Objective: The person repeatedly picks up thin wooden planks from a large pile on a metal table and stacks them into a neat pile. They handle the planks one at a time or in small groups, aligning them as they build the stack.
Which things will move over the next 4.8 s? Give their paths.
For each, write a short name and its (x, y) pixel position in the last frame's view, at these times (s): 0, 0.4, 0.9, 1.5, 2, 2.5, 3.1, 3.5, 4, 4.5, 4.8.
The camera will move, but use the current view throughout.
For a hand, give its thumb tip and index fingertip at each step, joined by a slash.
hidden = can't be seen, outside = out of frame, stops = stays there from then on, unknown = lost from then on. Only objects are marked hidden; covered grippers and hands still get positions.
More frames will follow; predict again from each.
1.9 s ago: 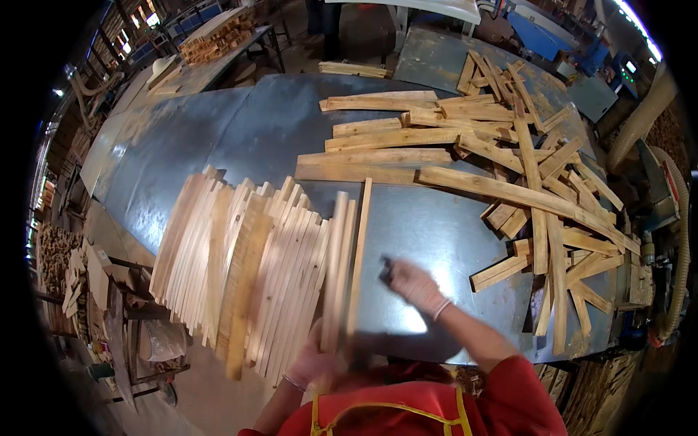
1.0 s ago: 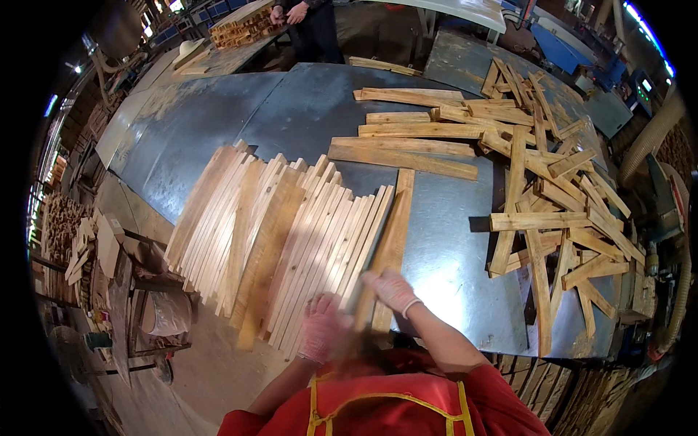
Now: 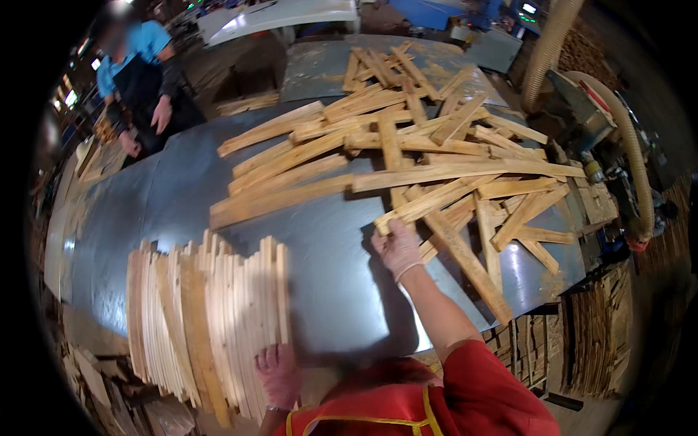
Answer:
pale wooden plank: (436, 199) (374, 284) (306, 317) (283, 304) hidden hidden hidden hidden hidden hidden hidden
tan wooden plank: (460, 253) (460, 253) (401, 285) (292, 302) hidden hidden hidden hidden hidden hidden hidden
pale wooden plank: (425, 175) (425, 175) (425, 175) (347, 195) (365, 236) (303, 305) (303, 305) hidden hidden hidden hidden
golden wooden plank: (392, 161) (392, 161) (392, 161) (392, 161) (392, 161) (392, 161) (392, 161) (375, 214) (315, 323) (328, 322) hidden
thin wooden plank: hidden hidden hidden hidden (445, 206) (445, 206) (328, 281) (305, 277) (313, 317) hidden hidden
brownish wooden plank: hidden hidden hidden hidden hidden hidden hidden hidden hidden (302, 347) (286, 353)
left hand: (297, 369)/(283, 349) (350, 347)/(334, 327) (308, 376)/(296, 366) (308, 364)/(297, 350) (309, 370)/(296, 354) (323, 371)/(301, 348) (339, 360)/(316, 336) (324, 358)/(313, 334) (313, 404)/(302, 395) (310, 418)/(318, 412) (296, 418)/(304, 407)
right hand: (389, 218)/(385, 221) (366, 316)/(365, 305) (399, 296)/(405, 265) (330, 225)/(343, 190) (368, 261)/(384, 226) (364, 268)/(375, 256) (352, 335)/(345, 320) (398, 213)/(396, 197) (328, 338)/(333, 321) (332, 343)/(333, 327) (281, 338)/(286, 328)

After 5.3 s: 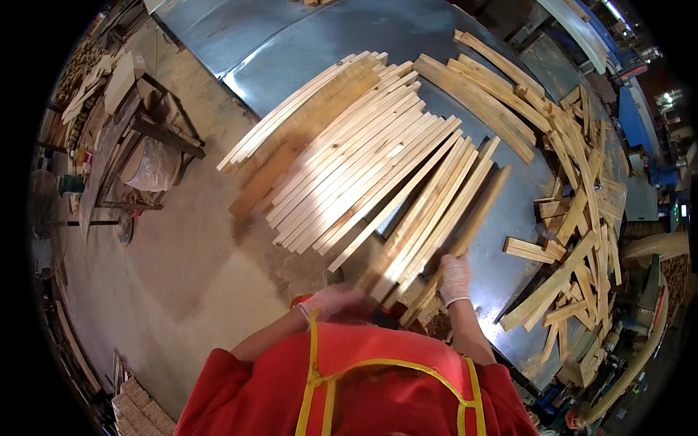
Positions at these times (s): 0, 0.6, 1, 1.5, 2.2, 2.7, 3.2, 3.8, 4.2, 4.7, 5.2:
brownish wooden plank: (460, 242) (441, 203) (444, 215) hidden hidden hidden hidden hidden hidden hidden hidden
pale wooden plank: (414, 221) (385, 171) (373, 147) hidden hidden hidden hidden hidden hidden hidden hidden
small bunch of wooden planks: (442, 223) (442, 223) (442, 223) (436, 191) (415, 174) (415, 174) hidden hidden hidden hidden hidden
golden wooden plank: hidden hidden hidden (587, 203) (581, 193) (457, 216) (416, 210) hidden hidden hidden hidden
bundle of aligned planks: hidden hidden hidden hidden hidden hidden (392, 188) (417, 207) (463, 175) (434, 219) (394, 189)
left hand: (361, 291)/(362, 287) (341, 276)/(327, 231) (347, 224)/(329, 184) (365, 233)/(365, 190) (381, 226)/(387, 201) (381, 235)/(382, 206) (322, 254)/(315, 245) (392, 196)/(377, 181) (440, 183)/(422, 140) (395, 181)/(401, 158) (339, 196)/(351, 177)
right hand: (443, 255)/(456, 240) (420, 226)/(429, 210) (359, 223)/(366, 199) (410, 226)/(412, 211) (565, 199)/(573, 194) (442, 222)/(441, 230) (414, 219)/(428, 208) (450, 200)/(462, 198) (483, 190)/(493, 179) (491, 215)/(489, 200) (419, 243)/(429, 228)

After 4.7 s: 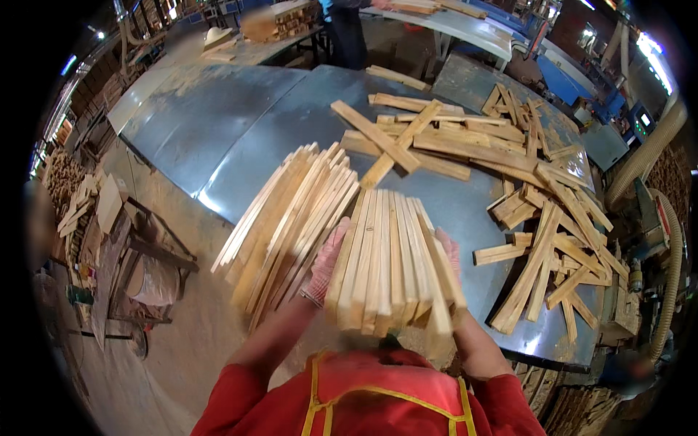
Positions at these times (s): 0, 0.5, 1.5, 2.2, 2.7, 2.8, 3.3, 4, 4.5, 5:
bundle of aligned planks: (393, 262) (355, 250) (355, 250) (355, 250) (355, 250) (355, 250) (351, 235) (243, 183) (240, 173) hidden
tan wooden plank: hidden (388, 268) (426, 243) (388, 247) (390, 250) (391, 250) (379, 238) hidden hidden hidden
thin wooden plank: hidden hidden (326, 206) (320, 256) (323, 237) (324, 237) hidden hidden hidden hidden
stack of aligned planks: (287, 229) (287, 229) (287, 229) (287, 229) (287, 229) (287, 229) (287, 229) (222, 181) (218, 174) (214, 178)
left hand: (353, 244)/(352, 223) (316, 271)/(321, 252) (307, 272)/(299, 248) (311, 324)/(298, 324) (333, 284)/(324, 266) (330, 287)/(322, 267) (295, 272)/(286, 247) (201, 209)/(198, 193) (206, 211)/(202, 191) (269, 230)/(279, 208)
right hand: (437, 238)/(437, 227) (395, 288)/(401, 272) (404, 311)/(417, 293) (377, 270)/(381, 258) (381, 260)/(384, 257) (381, 258)/(383, 257) (365, 247)/(369, 262) (242, 190)/(244, 198) (364, 181)/(386, 182) (487, 264)/(513, 271)

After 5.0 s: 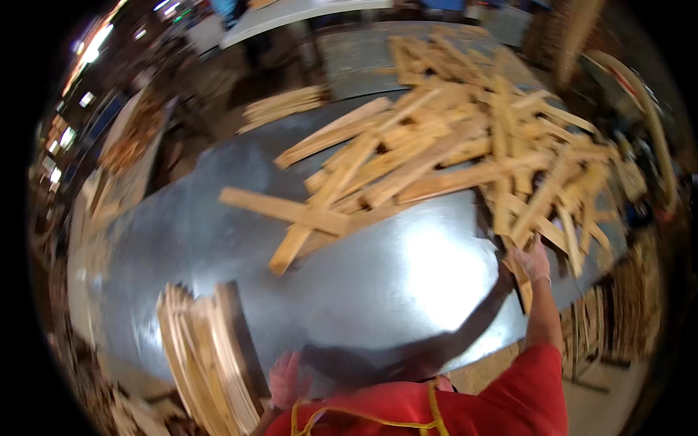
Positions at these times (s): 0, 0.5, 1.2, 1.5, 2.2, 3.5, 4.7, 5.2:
pair of golden planks: (540, 198) (402, 272) (352, 319) (325, 345) (286, 357) (252, 361) hidden hidden
pair of wooden planks: hidden hidden hidden hidden hidden (360, 240) (303, 312) (268, 355)
left hand: (309, 379)/(298, 355) (319, 362)/(300, 341) (233, 391)/(212, 379) (224, 389)/(210, 378) (305, 382)/(283, 365) (298, 370)/(278, 351) (334, 386)/(319, 370) (294, 401)/(276, 391)
right hand: (513, 253)/(536, 239) (408, 306)/(423, 275) (348, 317)/(369, 282) (321, 346)/(343, 314) (286, 247)/(281, 214) (337, 300)/(314, 287) (321, 365)/(322, 339) (335, 315)/(312, 299)

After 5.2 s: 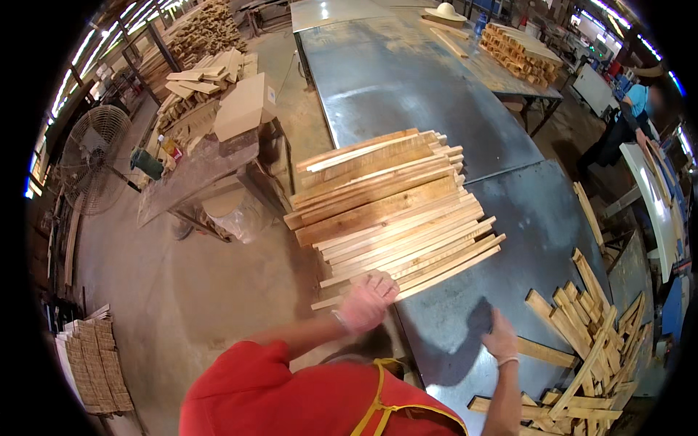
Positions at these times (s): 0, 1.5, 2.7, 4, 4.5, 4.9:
thin wooden plank: (540, 351) (466, 311) (422, 292) hidden hidden hidden
tan wooden plank: hidden hidden (500, 345) (425, 289) (437, 286) hidden
golden wooden plank: hidden hidden (515, 407) (436, 295) (439, 295) hidden
flat wooden plank: hidden hidden (520, 300) (501, 341) (504, 320) (448, 289)
left hand: (385, 309)/(396, 290) (412, 349)/(422, 327) (455, 381)/(474, 360) (420, 311)/(433, 293) (438, 348)/(451, 322) (402, 312)/(426, 289)
right hand: (484, 333)/(492, 310) (443, 320)/(444, 317) (497, 418)/(521, 413) (489, 345)/(503, 329) (505, 332)/(508, 327) (516, 426)/outside

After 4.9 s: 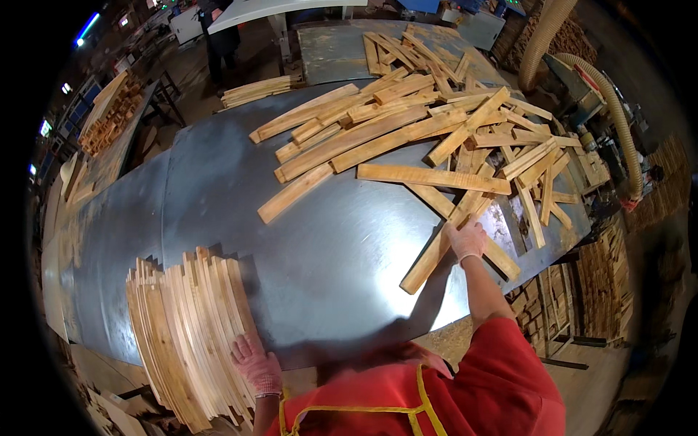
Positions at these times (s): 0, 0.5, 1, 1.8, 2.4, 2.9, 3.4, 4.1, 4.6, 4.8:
tan wooden plank: (445, 234) (422, 237) (369, 265) (301, 295) (246, 318) hidden hidden hidden hidden hidden
golden wooden plank: (433, 178) (424, 184) (432, 219) (325, 289) (252, 317) hidden hidden hidden hidden hidden
flat wooden plank: (466, 227) (466, 227) (456, 224) (334, 281) (258, 313) hidden hidden hidden hidden hidden
long golden plank: (395, 140) (395, 140) (395, 140) (395, 140) (395, 140) (390, 182) (295, 307) (256, 314) stops
reddish tan plank: (297, 192) (297, 192) (297, 192) (297, 192) (297, 192) (297, 192) (297, 192) (297, 192) (313, 196) (307, 231)
left hand: (270, 356)/(246, 333) (389, 288)/(378, 258) (326, 332)/(321, 310) (330, 356)/(329, 345) (276, 362)/(257, 349) (277, 370)/(254, 353) (282, 332)/(260, 318) (276, 330)/(263, 319) (277, 330)/(264, 316) (280, 328)/(263, 312)
right hand: (445, 228)/(466, 218) (435, 192)/(441, 173) (466, 252)/(473, 225) (325, 310)/(323, 303) (314, 236)/(311, 235) (384, 184)/(381, 181) (304, 346)/(310, 342) (349, 161)/(341, 133) (342, 192)/(325, 175) (344, 220)/(325, 201)

